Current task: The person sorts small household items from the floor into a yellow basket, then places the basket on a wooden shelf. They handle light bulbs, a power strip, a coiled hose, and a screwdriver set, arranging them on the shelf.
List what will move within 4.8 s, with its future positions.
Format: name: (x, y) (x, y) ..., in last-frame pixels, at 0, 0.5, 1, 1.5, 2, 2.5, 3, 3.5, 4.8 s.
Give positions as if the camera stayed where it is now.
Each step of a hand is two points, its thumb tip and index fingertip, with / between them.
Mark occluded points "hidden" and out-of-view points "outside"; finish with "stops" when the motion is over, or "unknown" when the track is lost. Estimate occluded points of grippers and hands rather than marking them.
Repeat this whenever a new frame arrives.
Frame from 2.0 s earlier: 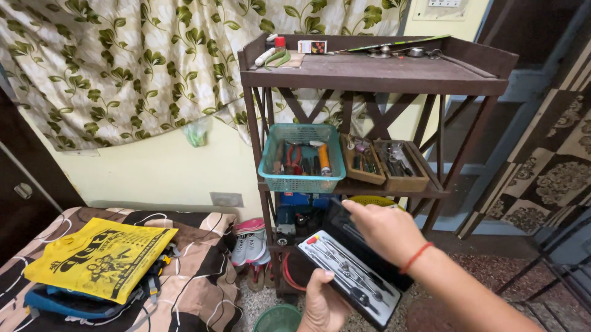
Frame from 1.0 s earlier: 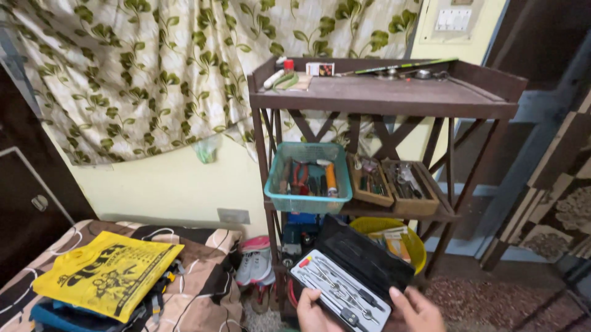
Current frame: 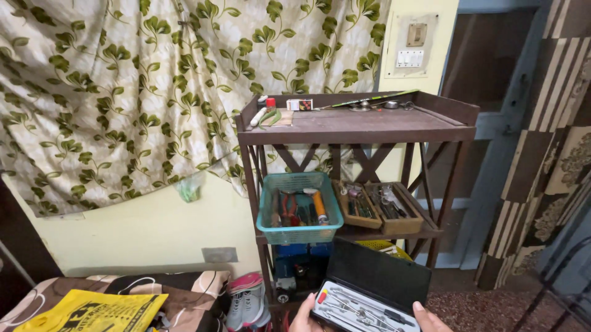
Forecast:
black hinged case of drafting tools: (371, 295) (344, 288) (333, 263) (340, 250) (353, 253) (367, 244) (417, 266) (412, 306) outside
left hand: (311, 294)/(328, 291) (288, 294)/(309, 286) (278, 272)/(296, 265) (301, 234)/(308, 236) (314, 231)/(323, 244) (324, 240)/(328, 245) (302, 263)/(307, 264) (335, 302)/(339, 301) outside/(385, 324)
right hand: (415, 297)/(406, 302) (387, 307)/(382, 296) (374, 296)/(377, 280) (380, 273)/(377, 262) (396, 278)/(392, 265) (413, 273)/(408, 262) (458, 313)/(454, 303) outside outside

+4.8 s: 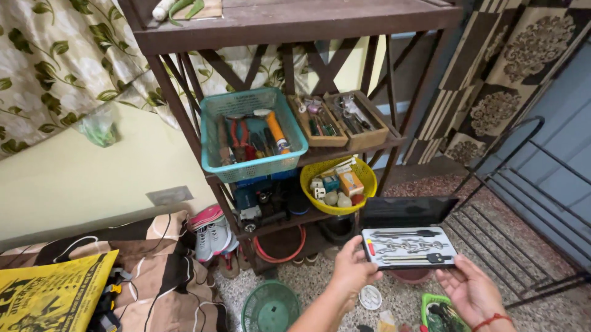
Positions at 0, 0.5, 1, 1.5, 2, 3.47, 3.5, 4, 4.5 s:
black hinged case of drafting tools: (408, 236) (426, 254) (415, 261) (398, 289) (406, 283) (375, 256) (373, 256) (353, 249) (349, 246)
left hand: (375, 266)/(360, 237) (390, 285)/(377, 251) (368, 280)/(360, 250) (339, 283)/(346, 268) (385, 316)/(386, 293) (367, 283)/(364, 269) (365, 281)/(362, 268) (344, 272)/(342, 261) (342, 265)/(342, 259)
right hand: (460, 258)/(452, 255) (480, 282)/(472, 279) (474, 279)/(471, 275) (463, 280)/(447, 280) (468, 294)/(465, 296) (404, 266)/(404, 259) (400, 265)/(400, 258) (369, 256)/(373, 249) (364, 250)/(363, 246)

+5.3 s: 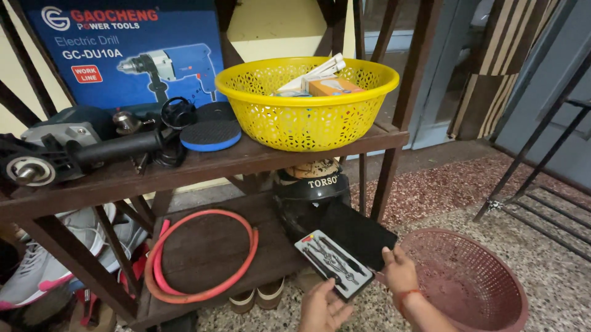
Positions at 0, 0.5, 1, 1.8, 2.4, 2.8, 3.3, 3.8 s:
black hinged case of drafting tools: (345, 252) (329, 259) (330, 233) (331, 233) (338, 229) (332, 221) stops
left hand: (330, 281)/(334, 279) (322, 277)/(319, 270) (312, 254)/(298, 252) (323, 260)/(301, 249) (305, 217)/(298, 216) (310, 243)/(311, 230) (314, 248)/(311, 231) (317, 254)/(303, 235)
right hand: (385, 249)/(381, 243) (370, 264)/(376, 264) (369, 247)/(372, 244) (372, 238)/(370, 238) (380, 241)/(375, 240) (374, 230)/(371, 227) (371, 238)/(373, 228) (370, 239)/(381, 228)

